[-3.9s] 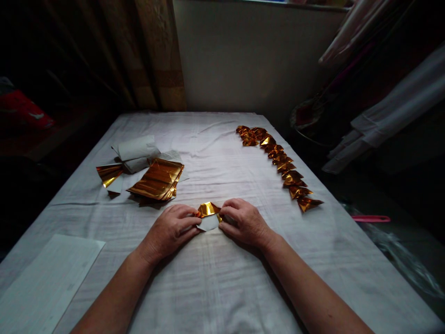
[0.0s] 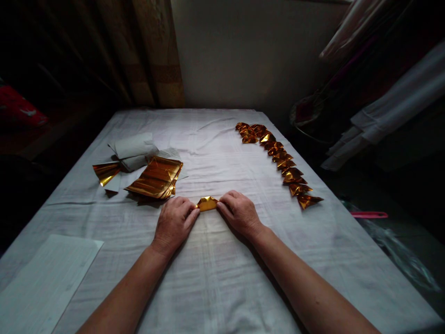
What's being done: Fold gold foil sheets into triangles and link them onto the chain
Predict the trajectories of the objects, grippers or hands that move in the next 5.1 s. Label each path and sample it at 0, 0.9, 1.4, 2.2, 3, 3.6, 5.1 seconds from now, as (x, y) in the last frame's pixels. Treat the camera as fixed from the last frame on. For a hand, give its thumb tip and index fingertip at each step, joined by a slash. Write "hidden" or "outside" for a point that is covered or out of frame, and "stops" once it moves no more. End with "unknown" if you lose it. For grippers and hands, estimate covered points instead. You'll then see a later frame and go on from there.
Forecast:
small folded gold foil piece: (207, 204) (208, 203) (204, 204) (207, 202) (208, 200) (208, 178) (204, 176)
left hand: (198, 208)/(195, 212) (198, 207)/(202, 202) (197, 208)/(202, 201) (197, 222)/(203, 206) (199, 199)/(194, 204) (198, 176)/(198, 182) (194, 174)/(197, 182)
right hand: (218, 203)/(220, 207) (220, 200)/(217, 199) (203, 226)/(202, 201) (209, 222)/(212, 198) (217, 197)/(216, 199) (217, 172)/(212, 174) (214, 173)/(211, 181)

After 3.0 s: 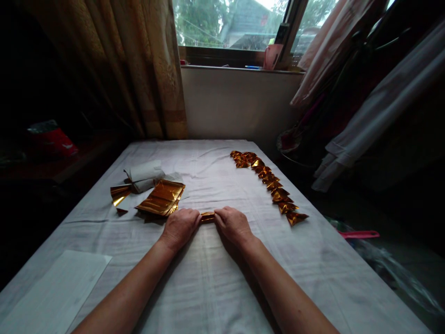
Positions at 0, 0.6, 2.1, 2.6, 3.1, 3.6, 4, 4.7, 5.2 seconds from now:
small folded gold foil piece: (207, 217) (207, 193) (203, 184) (205, 183) (204, 184) (203, 182) (204, 183) (211, 184) (236, 169)
left hand: (200, 216)/(195, 222) (199, 196)/(198, 202) (196, 194)/(198, 202) stops
right hand: (215, 215)/(214, 217) (215, 192)/(211, 194) (213, 193)/(210, 200) (215, 193)/(212, 200) (213, 194)/(211, 203) (212, 191)/(210, 201) (213, 191)/(211, 200) (222, 188)/(219, 191) (246, 173)/(244, 173)

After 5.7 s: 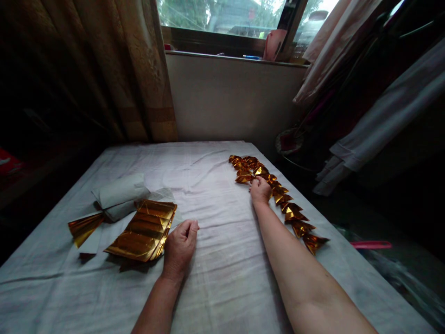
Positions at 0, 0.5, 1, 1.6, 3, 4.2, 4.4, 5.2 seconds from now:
gold foil sheet with white back: hidden hidden hidden hidden (152, 228) (211, 243) (210, 245) (203, 243)
left hand: (195, 222)/(197, 232) (196, 222)/(198, 232) (196, 222)/(198, 233) (183, 221)/(183, 241) (42, 234)/(70, 256) (209, 255)/(214, 238) (213, 261)/(212, 238) (191, 252)/(188, 228)
right hand: (254, 180)/(254, 176) (249, 185)/(246, 182) (247, 185)/(244, 179) (231, 200)/(226, 198) (165, 255)/(154, 251) (233, 235)/(222, 222) (236, 253)/(221, 241) (222, 236)/(223, 242)

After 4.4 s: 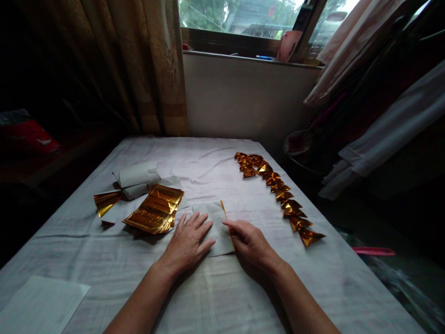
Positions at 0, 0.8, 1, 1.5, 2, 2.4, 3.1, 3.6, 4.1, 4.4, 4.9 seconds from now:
left hand: (213, 241)/(213, 223) (195, 230)/(193, 209) (203, 238)/(209, 225) (219, 258)/(217, 230) (220, 258)/(218, 230) (219, 258)/(222, 235) (196, 265)/(201, 240) (196, 265)/(200, 239) (195, 264)/(198, 240) stops
right hand: (234, 236)/(222, 225) (222, 221)/(223, 227) (222, 221)/(223, 227) (222, 221)/(221, 222) (221, 224)/(220, 213) (225, 225)/(220, 219) (225, 225)/(221, 221) (202, 256)/(198, 233) (224, 249)/(224, 227) (228, 241)/(226, 228) (214, 228)/(212, 226)

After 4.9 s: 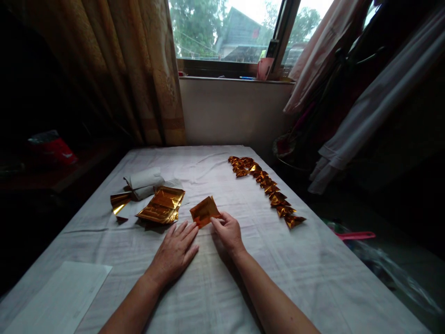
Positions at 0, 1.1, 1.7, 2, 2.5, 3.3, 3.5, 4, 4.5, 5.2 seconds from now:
gold foil sheet with white back: (205, 212) (207, 229) (206, 227) stops
left hand: (196, 246)/(200, 228) (197, 241)/(197, 241) (196, 237)/(195, 241) (197, 232)/(192, 240) (196, 233)/(192, 240) (196, 232)/(192, 237) (195, 233)/(195, 227) (222, 256)/(217, 234) (203, 258)/(201, 237) (201, 256)/(200, 236)
right hand: (212, 217)/(210, 216) (210, 238)/(208, 238) (221, 231)/(221, 235) (220, 227)/(223, 232) (222, 226)/(221, 224) (220, 227)/(219, 221) (220, 227)/(219, 221) (220, 227)/(219, 222) (222, 225)/(220, 220) (220, 247)/(217, 228)

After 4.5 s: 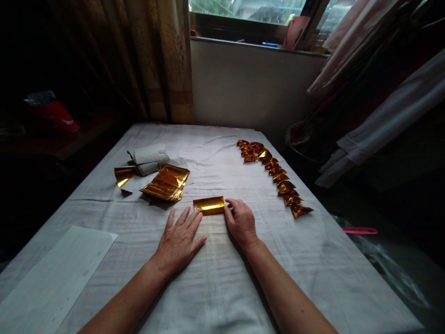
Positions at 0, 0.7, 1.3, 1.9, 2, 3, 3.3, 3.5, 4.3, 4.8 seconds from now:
gold foil sheet with white back: (209, 205) (208, 206) (209, 205) (210, 206) (210, 205) (204, 191) (210, 194) (205, 202) (209, 222) (210, 220)
left hand: (205, 236)/(203, 216) (203, 234)/(203, 216) (201, 212)/(200, 215) (201, 212)/(202, 214) (201, 212)/(201, 214) (213, 214)/(213, 209) (202, 207)/(203, 203) (191, 206)/(197, 202) (194, 225)/(209, 217) (200, 250)/(214, 225)
right hand: (226, 207)/(224, 202) (222, 227)/(220, 209) (223, 205)/(222, 198) (225, 207)/(222, 200) (226, 209)/(221, 198) (212, 208)/(213, 191) (209, 212)/(208, 195) (221, 201)/(223, 183) (219, 228)/(213, 224) (219, 228)/(215, 228)

